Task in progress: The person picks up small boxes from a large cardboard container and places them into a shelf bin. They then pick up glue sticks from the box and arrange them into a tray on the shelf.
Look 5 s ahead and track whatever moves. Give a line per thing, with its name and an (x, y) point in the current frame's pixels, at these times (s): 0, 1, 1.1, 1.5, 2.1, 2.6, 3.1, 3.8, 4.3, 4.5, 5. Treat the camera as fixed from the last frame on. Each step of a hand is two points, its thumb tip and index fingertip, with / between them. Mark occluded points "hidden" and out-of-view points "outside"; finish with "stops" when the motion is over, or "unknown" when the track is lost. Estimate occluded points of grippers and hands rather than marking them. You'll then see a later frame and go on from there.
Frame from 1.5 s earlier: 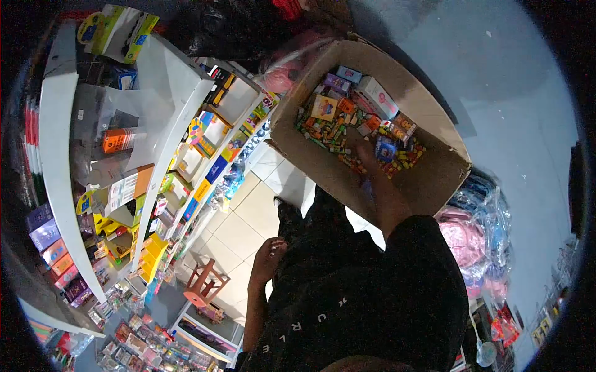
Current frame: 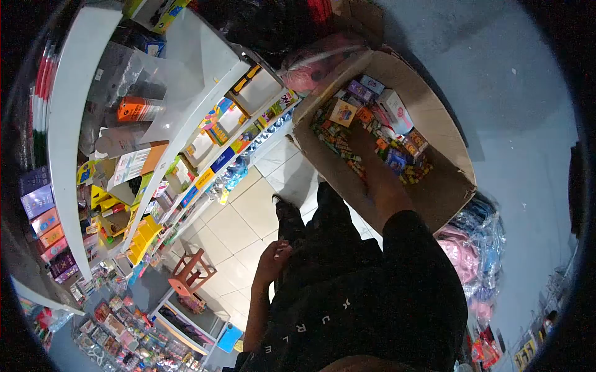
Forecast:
small blue and white box: hidden hidden hidden (304, 230) (225, 294) (216, 312) (214, 320) (200, 305) (184, 271) (200, 237) (196, 232)
small orange-yellow box: hidden hidden hidden hidden (244, 291) (228, 317) (222, 323) hidden hidden hidden hidden
left hand: (289, 249)/(287, 244) (289, 249)/(288, 242) (286, 249)/(285, 240) (250, 257)/(269, 244) (233, 284)/(239, 285) (215, 312)/(220, 308) (211, 319)/(216, 316) (198, 306)/(207, 307) (179, 281)/(188, 280) (175, 276)/(185, 275) (164, 272)/(171, 270)
right hand: (346, 135)/(355, 129) (359, 160)/(360, 155) (364, 161)/(363, 158) (292, 222)/(295, 218) (226, 297)/(224, 290) (222, 315)/(215, 310) (221, 324)/(213, 322) (203, 310)/(199, 305) (188, 273)/(183, 269) (203, 239)/(200, 235) (197, 234)/(195, 230)

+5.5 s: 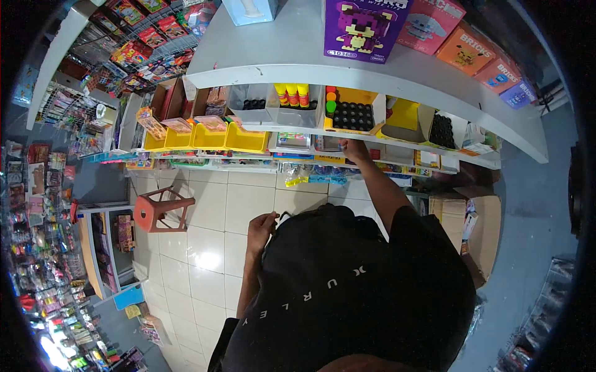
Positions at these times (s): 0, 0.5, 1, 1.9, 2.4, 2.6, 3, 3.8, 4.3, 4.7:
small orange-yellow box: hidden hidden hidden hidden hidden hidden (264, 220) (305, 211) stops
small orange box: hidden hidden hidden hidden hidden hidden (263, 226) (314, 207) (347, 210) (387, 194)
left hand: (274, 213)/(278, 217) (276, 218)/(281, 224) (277, 223)/(282, 228) (274, 226)/(279, 230) (273, 225)/(277, 229) (273, 226)/(277, 231) (254, 209)/(267, 204) (314, 202)/(325, 197) (313, 197)/(319, 194) (315, 200)/(318, 194)
right hand: (345, 147)/(343, 143) (343, 132)/(343, 124) (342, 138)/(342, 133) (342, 139)/(342, 132) (340, 137)/(340, 129) (339, 135)/(339, 127) (342, 139)/(343, 133) (317, 212)/(318, 200) (341, 216)/(347, 210) (387, 189)/(387, 192)

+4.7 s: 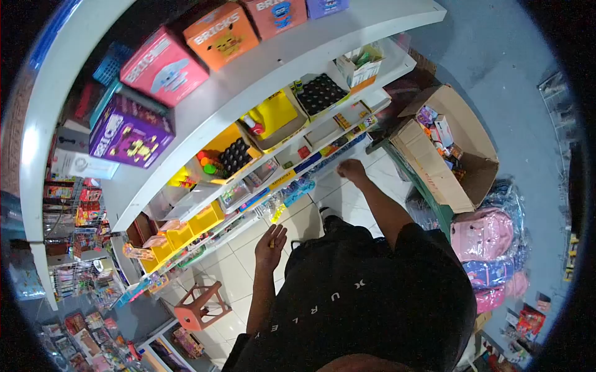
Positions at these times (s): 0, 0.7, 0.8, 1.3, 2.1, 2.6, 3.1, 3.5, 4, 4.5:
small orange-yellow box: (272, 244) (284, 256) (285, 254) (282, 251) (277, 260) (257, 288) (244, 287) (243, 283) (238, 284) (238, 279)
left hand: (271, 232)/(274, 225) (282, 245)/(282, 239) (285, 243)/(285, 237) (281, 239)/(281, 233) (274, 249)/(278, 242) (252, 280)/(255, 271) (238, 281)/(242, 271) (239, 277)/(242, 267) (234, 277)/(237, 269) (234, 272)/(238, 264)
right hand: (337, 170)/(340, 172) (315, 120)/(320, 112) (316, 121)/(320, 113) (313, 122)/(317, 118) (281, 189)/(272, 175) (271, 195)/(265, 179) (265, 200)/(263, 186) (268, 191)/(262, 169) (267, 185)/(269, 166) (275, 184)/(272, 165)

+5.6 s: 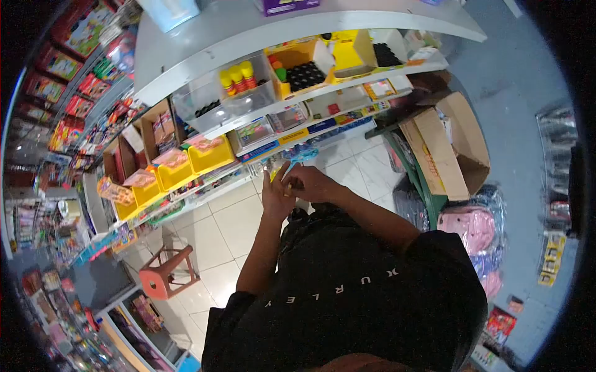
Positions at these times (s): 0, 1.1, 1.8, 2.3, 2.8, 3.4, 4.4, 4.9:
small orange-yellow box: (288, 190) (377, 170) (397, 132) (387, 90) (385, 94) hidden hidden hidden
left hand: (263, 170)/(291, 161) (368, 163)/(364, 161) (379, 160)/(374, 161) (372, 164)/(368, 165) (371, 163)/(365, 164) (374, 162)/(370, 163) (378, 167)/(372, 169) (378, 176)/(374, 176)
right hand: (290, 193)/(288, 182) (379, 174)/(378, 166) (392, 136)/(394, 134) (390, 95)/(386, 90) (393, 97)/(385, 93) (393, 99)/(385, 93) (396, 159)/(393, 149) (425, 186)/(425, 178)

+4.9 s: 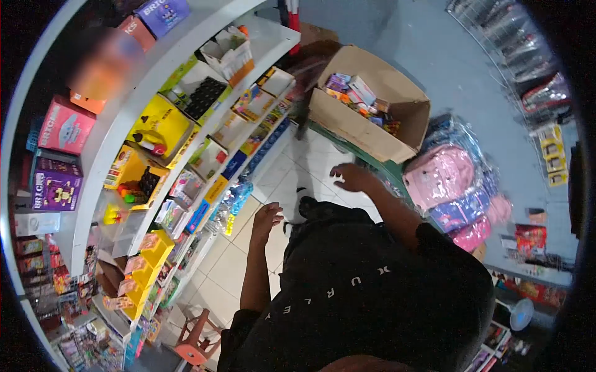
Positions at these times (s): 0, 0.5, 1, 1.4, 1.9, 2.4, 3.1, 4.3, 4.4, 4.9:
left hand: (276, 206)/(278, 205) (292, 213)/(292, 210) (322, 160)/(318, 163) (337, 150)/(333, 156) (327, 168)/(324, 175) (339, 165)/(336, 170) (332, 171)/(330, 176) (334, 186)/(332, 191) (335, 180)/(332, 185) (314, 162)/(316, 161)
right hand: (336, 185)/(334, 176) (333, 211)/(328, 201) (364, 130)/(361, 125) (381, 139)/(380, 136) (374, 143)/(376, 141) (373, 140)/(376, 138) (371, 138)/(373, 135) (365, 136)/(365, 134) (367, 131)/(367, 128) (341, 107)/(335, 103)

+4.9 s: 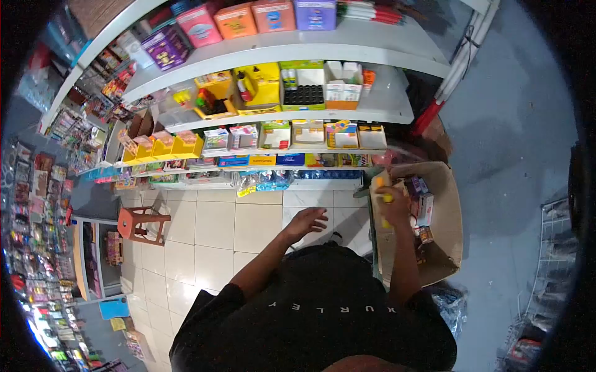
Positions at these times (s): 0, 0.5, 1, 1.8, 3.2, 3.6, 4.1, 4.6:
orange-yellow glue stick: (379, 182) (245, 219) (220, 232) (209, 183) (157, 153) (148, 143) (146, 144) (144, 148)
large yellow and red glue stick: (386, 219) (308, 240) (251, 231) (230, 170) (162, 160) (152, 153) (149, 154) (148, 161)
yellow and red glue stick: (387, 198) (309, 215) (287, 197) (258, 172) (171, 132) (158, 134) (151, 140) (151, 141)
left hand: (320, 210)/(325, 213) (254, 214)/(258, 218) (226, 226)/(234, 229) (224, 182)/(222, 179) (166, 153)/(166, 149) (157, 147)/(155, 140) (152, 146)/(154, 143) (149, 149)/(152, 152)
right hand: (379, 197)/(380, 190) (296, 219)/(299, 216) (246, 200)/(247, 210) (260, 152)/(258, 149) (172, 131)/(176, 126) (159, 126)/(164, 123) (148, 130)/(158, 133) (147, 133)/(153, 132)

